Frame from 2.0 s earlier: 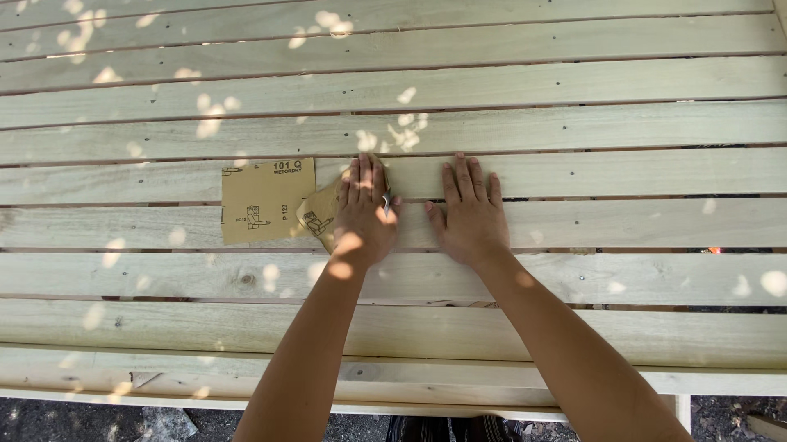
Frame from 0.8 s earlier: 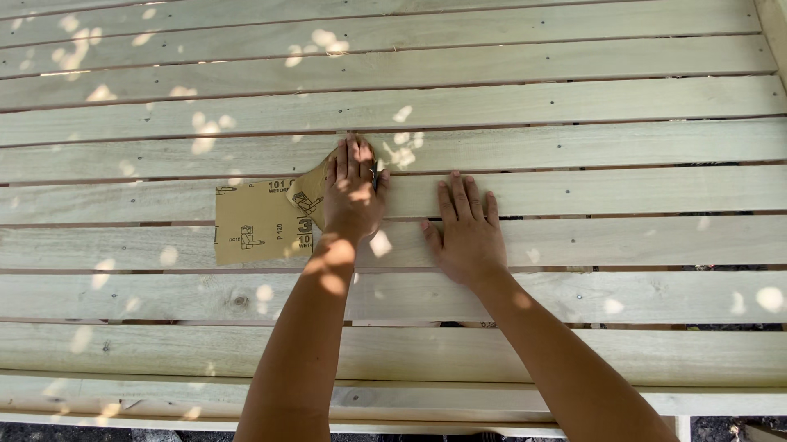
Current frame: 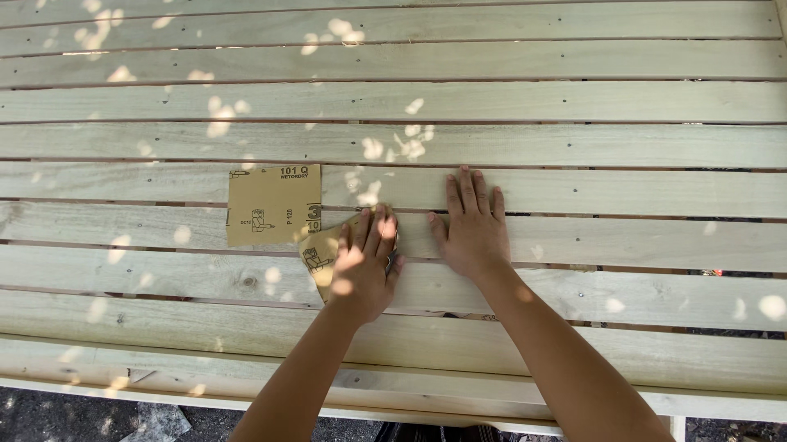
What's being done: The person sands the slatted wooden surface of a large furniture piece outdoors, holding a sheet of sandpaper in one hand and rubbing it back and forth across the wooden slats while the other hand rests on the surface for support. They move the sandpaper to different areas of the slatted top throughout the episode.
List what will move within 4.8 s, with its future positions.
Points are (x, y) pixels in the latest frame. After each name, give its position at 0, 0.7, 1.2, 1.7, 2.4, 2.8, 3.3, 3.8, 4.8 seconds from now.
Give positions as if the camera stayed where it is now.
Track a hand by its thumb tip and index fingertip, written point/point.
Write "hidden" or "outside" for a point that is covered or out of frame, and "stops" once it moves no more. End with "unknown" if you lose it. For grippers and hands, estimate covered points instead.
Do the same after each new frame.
folded tan sandpaper: (343, 252) (343, 253) (346, 232) (344, 189) (343, 211) (347, 197) (348, 241) (346, 251) (348, 165)
left hand: (401, 254)/(390, 213) (400, 256)/(388, 215) (401, 232)/(388, 194) (393, 169)/(372, 137) (397, 202)/(378, 165) (398, 185)/(383, 151) (402, 239)/(392, 200) (405, 249)/(386, 209) (400, 153)/(385, 122)

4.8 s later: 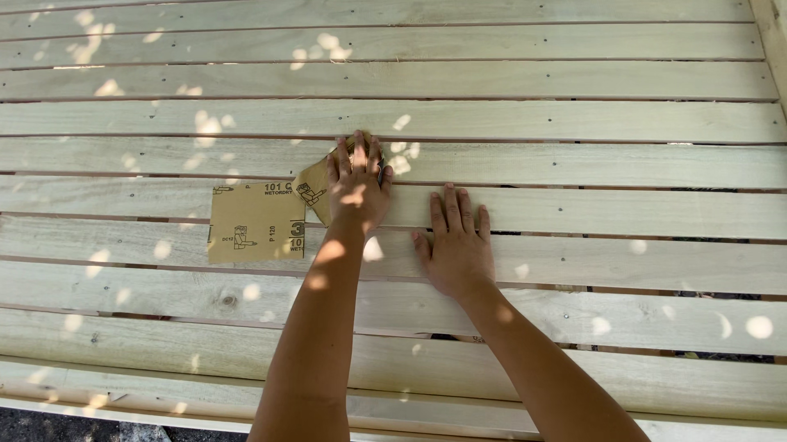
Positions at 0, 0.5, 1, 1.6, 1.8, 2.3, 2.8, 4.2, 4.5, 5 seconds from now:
folded tan sandpaper: (338, 180) (342, 206) (342, 250) (337, 253) (336, 187) (344, 237) (348, 266) (346, 246) (335, 180) (355, 187)
left hand: (389, 169)/(375, 138) (395, 197)/(387, 163) (396, 248)/(387, 212) (393, 253)/(385, 216) (388, 179)/(376, 149) (398, 239)/(392, 202) (404, 270)/(397, 229) (398, 251)/(394, 213) (385, 175)/(374, 142) (406, 181)/(397, 149)

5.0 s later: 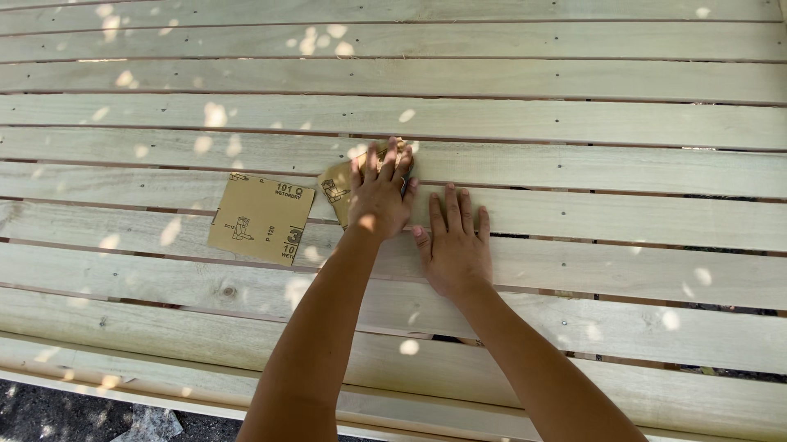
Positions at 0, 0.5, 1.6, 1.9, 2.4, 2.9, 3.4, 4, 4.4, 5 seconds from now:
folded tan sandpaper: (363, 184) (373, 234) (384, 256) (382, 180) (395, 227) (401, 260) (412, 216) (413, 195) (392, 191) (374, 186)
left hand: (414, 180)/(407, 148) (424, 237)/(421, 200) (441, 254)/(428, 215) (437, 170)/(420, 137) (448, 229)/(440, 191) (459, 262)/(451, 222) (469, 217)/(461, 178) (472, 193)/(461, 157) (445, 184)/(436, 152) (421, 179)/(407, 147)
right hand: (418, 227)/(437, 194) (488, 214)/(506, 180) (479, 206)/(502, 172) (477, 207)/(500, 174) (471, 209)/(496, 175) (472, 207)/(493, 175) (474, 207)/(496, 176) (475, 206)/(495, 177) (474, 212)/(497, 180) (443, 211)/(468, 175)

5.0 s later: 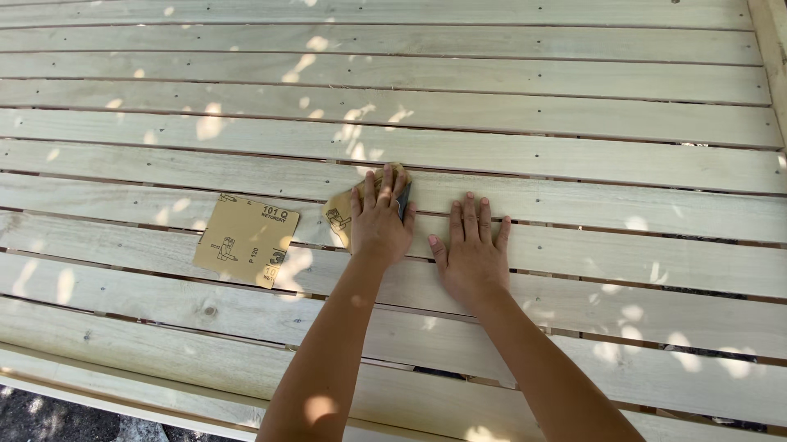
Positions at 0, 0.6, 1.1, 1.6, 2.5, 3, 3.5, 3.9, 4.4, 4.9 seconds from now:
folded tan sandpaper: (365, 210) (336, 197) (334, 211) (335, 224) (335, 240) (340, 252) (333, 232) (335, 238) (340, 219) (338, 225)
left hand: (412, 205)/(400, 173) (383, 188)/(364, 158) (386, 210)/(371, 175) (384, 221)/(369, 186) (388, 238)/(373, 203) (389, 242)/(372, 205) (386, 224)/(368, 188) (388, 229)/(372, 193) (389, 216)/(379, 182) (388, 216)/(369, 181)
right hand: (431, 237)/(458, 202) (414, 220)/(440, 188) (410, 215)/(437, 183) (407, 209)/(436, 176) stops

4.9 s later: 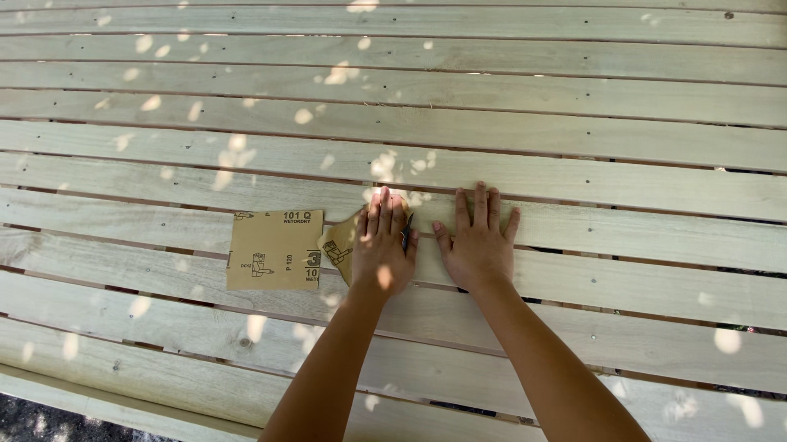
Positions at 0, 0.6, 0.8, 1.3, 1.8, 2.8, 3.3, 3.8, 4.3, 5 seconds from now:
folded tan sandpaper: (363, 241) (362, 219) (360, 245) (383, 251) (358, 227) (355, 236) (354, 256) (357, 266) (363, 268) (376, 230)
left hand: (414, 232)/(394, 195) (413, 203)/(392, 169) (410, 236)/(383, 205) (435, 245)/(419, 210) (406, 222)/(390, 187) (403, 229)/(384, 194) (406, 250)/(389, 212) (411, 266)/(387, 228) (419, 263)/(403, 222) (426, 220)/(410, 186)

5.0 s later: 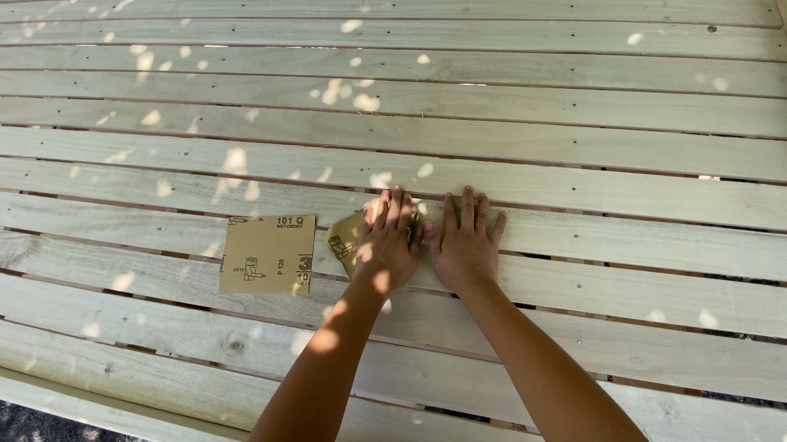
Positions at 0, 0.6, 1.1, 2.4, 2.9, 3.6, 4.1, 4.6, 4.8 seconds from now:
folded tan sandpaper: (370, 237) (378, 218) (378, 238) (361, 194) (364, 232) (372, 213) (376, 248) (387, 265) (389, 206)
left hand: (420, 228)/(405, 195) (431, 206)/(413, 175) (433, 229)/(417, 195) (409, 178)/(397, 149) (416, 223)/(405, 191) (423, 207)/(411, 174) (434, 251)/(425, 214) (444, 267)/(437, 229) (442, 199)/(433, 167)
right hand: (429, 222)/(451, 192) (469, 236)/(493, 202) (463, 232)/(488, 198) (468, 238)/(492, 204) stops

